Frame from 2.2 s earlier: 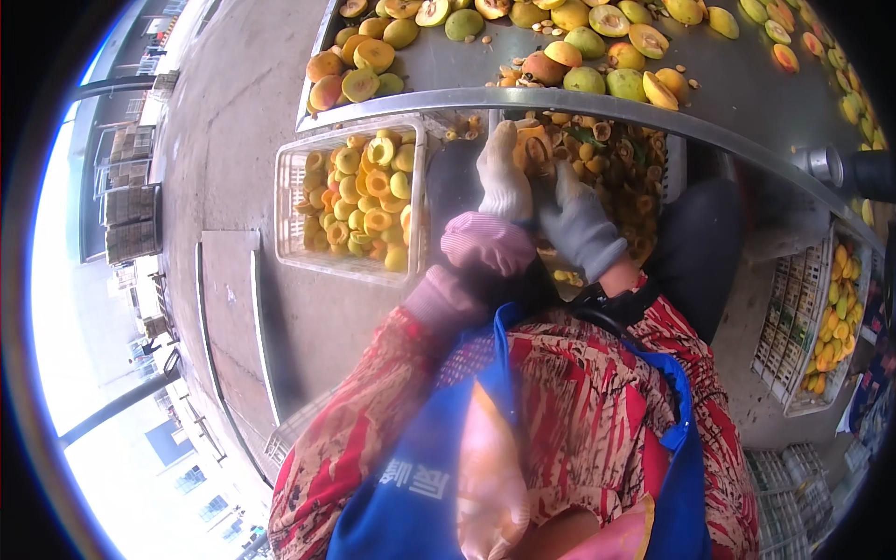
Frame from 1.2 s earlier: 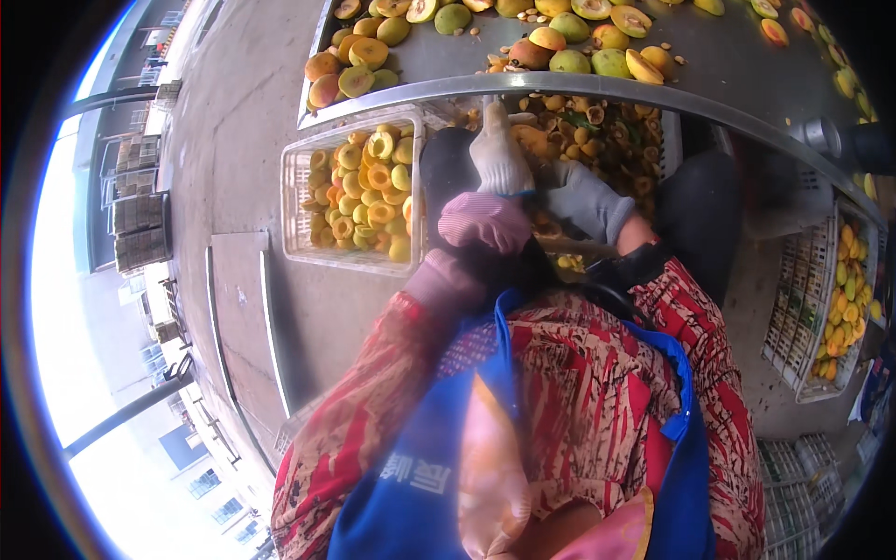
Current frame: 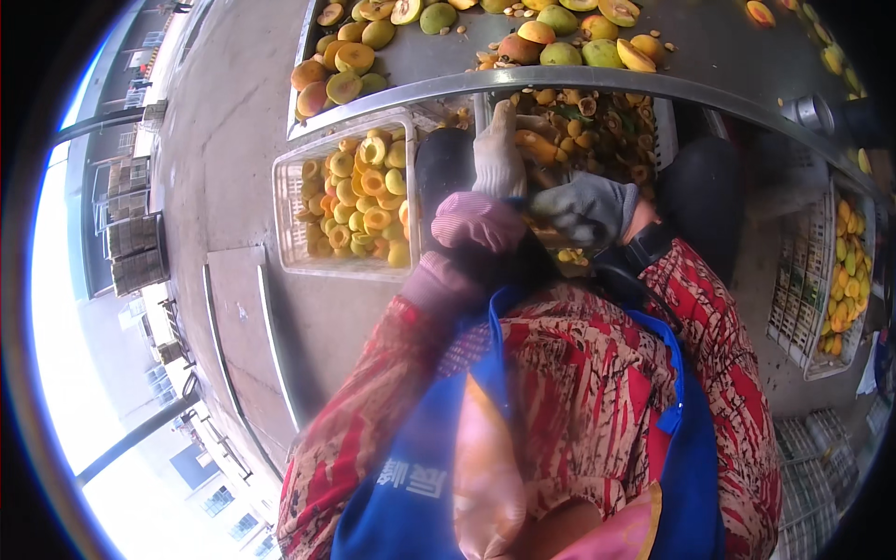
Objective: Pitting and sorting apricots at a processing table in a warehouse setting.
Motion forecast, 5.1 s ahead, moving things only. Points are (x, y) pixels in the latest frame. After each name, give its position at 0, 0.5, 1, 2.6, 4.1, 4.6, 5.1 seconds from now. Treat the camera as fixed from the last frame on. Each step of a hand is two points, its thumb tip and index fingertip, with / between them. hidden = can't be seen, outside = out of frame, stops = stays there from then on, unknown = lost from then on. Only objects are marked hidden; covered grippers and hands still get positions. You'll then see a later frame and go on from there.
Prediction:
orange apricot half: (533, 146) (515, 123) hidden hidden hidden hidden hidden
yellow apricot half: hidden hidden hidden (526, 132) (527, 138) (533, 143) (558, 138)
left hand: (502, 102)/(538, 123) (480, 85)/(511, 92) (514, 6)/outside (521, 116)/(523, 107) (501, 92)/(526, 111) (509, 98)/(538, 125) (519, 81)/(546, 104)
right hand: (549, 211)/(554, 219) (561, 200)/(569, 211) (546, 188)/(544, 160) (541, 180)/(551, 150) (529, 186)/(519, 173) (539, 202)/(536, 202) (570, 193)/(578, 216)

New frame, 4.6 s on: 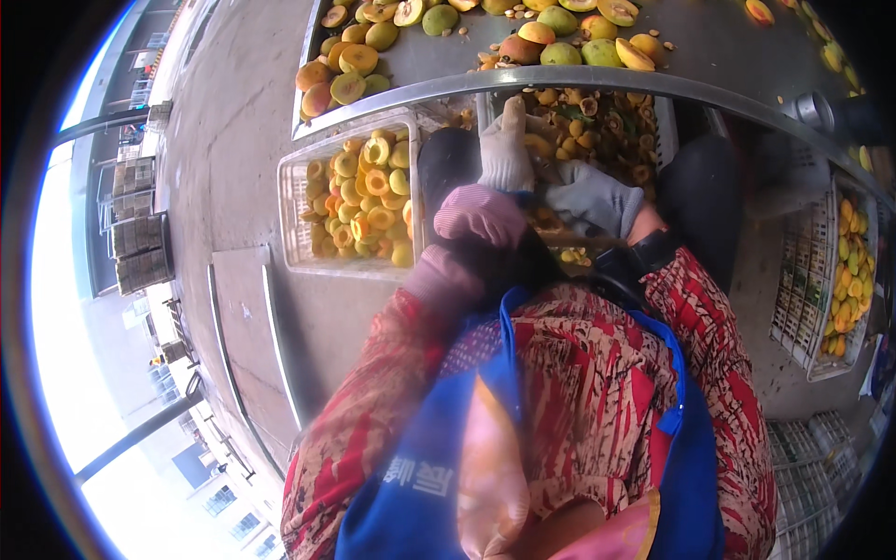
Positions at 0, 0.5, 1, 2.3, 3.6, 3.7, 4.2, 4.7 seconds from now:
metal pitting tool: hidden hidden (545, 152) (531, 158) hidden hidden (539, 151) (556, 122)
yellow apricot half: (536, 146) (561, 140) hidden hidden hidden hidden hidden hidden
yellow-orange apricot half: (536, 34) (536, 34) (536, 36) (515, 138) (525, 147) (511, 140) hidden hidden
red-blushed apricot half: (519, 49) (519, 49) (519, 49) (519, 49) (519, 49) (519, 49) (501, 50) (481, 51)
left hand: (512, 101)/(542, 127) (522, 84)/(549, 106) (545, 41)/(533, 16) (476, 98)/(519, 108) (491, 90)/(532, 120) (477, 86)/(515, 108) (522, 49)/(522, 27) (454, 32)/(487, 35)
right hand: (542, 203)/(540, 204) (572, 194)/(580, 216) (550, 173)/(555, 153) (528, 179)/(530, 164) (544, 177)/(561, 205) (556, 179)/(563, 210) (541, 174)/(550, 164) (544, 144)/(543, 145)

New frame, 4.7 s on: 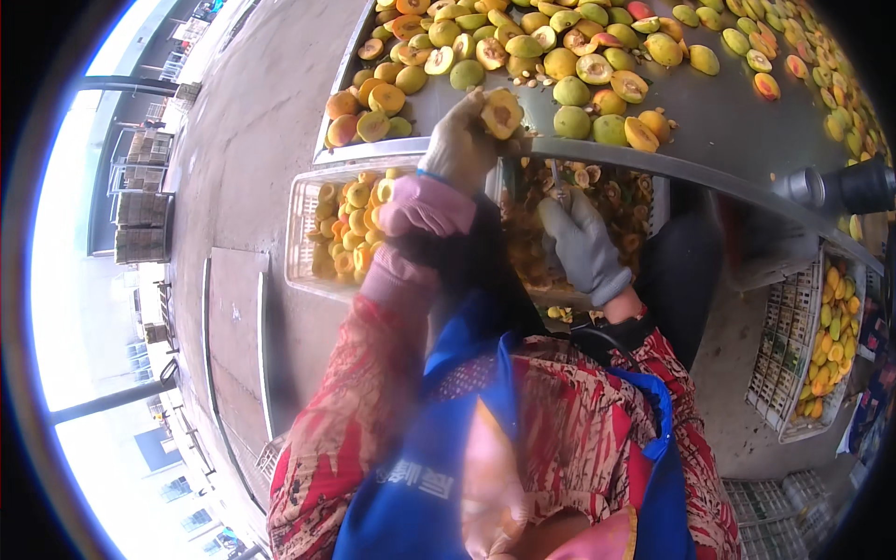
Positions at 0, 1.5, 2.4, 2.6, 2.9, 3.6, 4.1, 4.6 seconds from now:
red-blushed apricot half: (501, 113) (526, 194) (527, 191) (528, 197) (538, 193) stops
left hand: (480, 90)/(509, 96) (501, 153)/(538, 170) (496, 167)/(527, 171) (494, 166)/(528, 175) (507, 162)/(528, 171) (530, 162)/(547, 175) (541, 167)/(553, 177) (542, 207)/(553, 193)
right hand: (545, 208)/(544, 208) (524, 234)/(519, 224) (526, 241)/(517, 235) (520, 248)/(510, 235) (533, 232)/(523, 226) (529, 232)/(523, 218) (539, 229)/(530, 219) (547, 255)/(535, 234)

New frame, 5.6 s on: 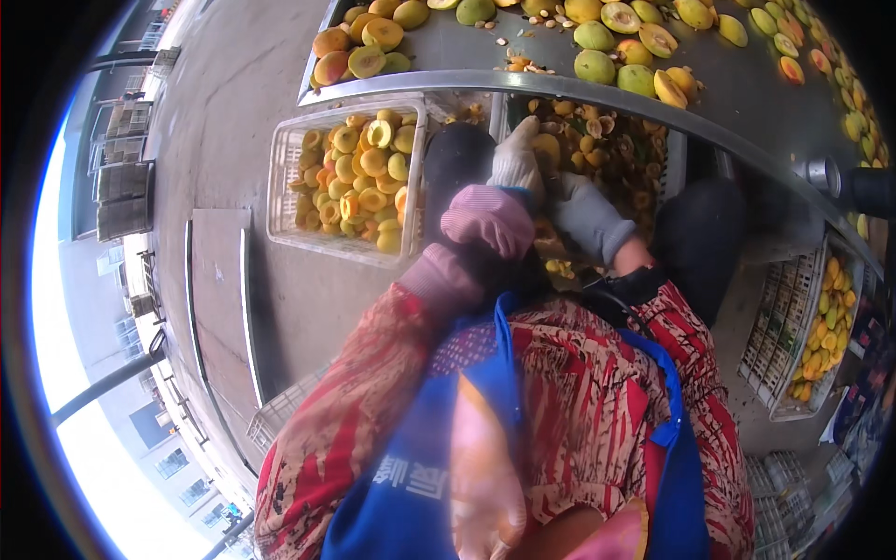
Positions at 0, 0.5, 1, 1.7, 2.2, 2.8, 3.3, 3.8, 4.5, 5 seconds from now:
metal pitting tool: hidden hidden (597, 177) (573, 153) (588, 147) (602, 138) (575, 149) (559, 155) hidden hidden
red-blushed apricot half: (546, 150) (543, 149) (538, 133) hidden hidden hidden hidden hidden hidden hidden
orange apricot half: hidden hidden hidden hidden hidden outside (542, 136) (546, 145) (547, 151) (559, 157)
left hand: (526, 118)/(547, 125) (528, 117)/(547, 125) (510, 96)/(543, 100) (466, 10)/outside (564, 1)/(540, 3) outside (520, 102)/(547, 108) (520, 112)/(546, 111) (536, 111)/(548, 124) (555, 122)/(569, 143)
right hand: (536, 176)/(524, 196) (538, 202)/(529, 204) (575, 199)/(579, 177) (563, 170)/(569, 154) (580, 158)/(587, 150) (585, 149)/(584, 147) (554, 159)/(548, 158) (552, 188)/(566, 162) (546, 196)/(532, 189) (557, 202)/(563, 213)

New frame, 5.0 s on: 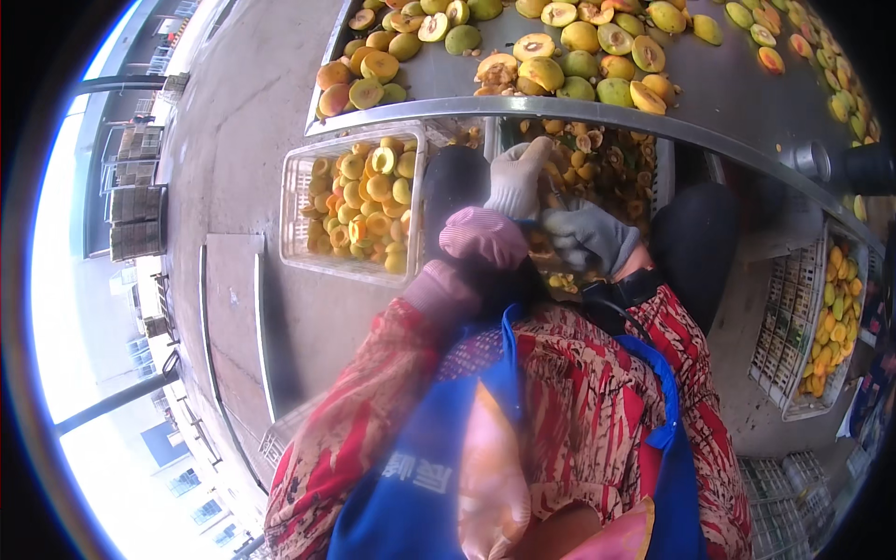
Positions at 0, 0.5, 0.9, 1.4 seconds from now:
metal pitting tool: hidden (568, 199) (554, 173) (533, 165)
yellow apricot half with pit: (533, 46) (533, 46) (549, 47) (512, 132)
left hand: (543, 143)/(559, 162) (406, 119)/(386, 110) (549, 56)/(528, 41) (514, 135)/(514, 113)
right hand: (547, 219)/(553, 229) (563, 217)/(574, 206) (549, 196)/(553, 192) (533, 194)/(539, 178)

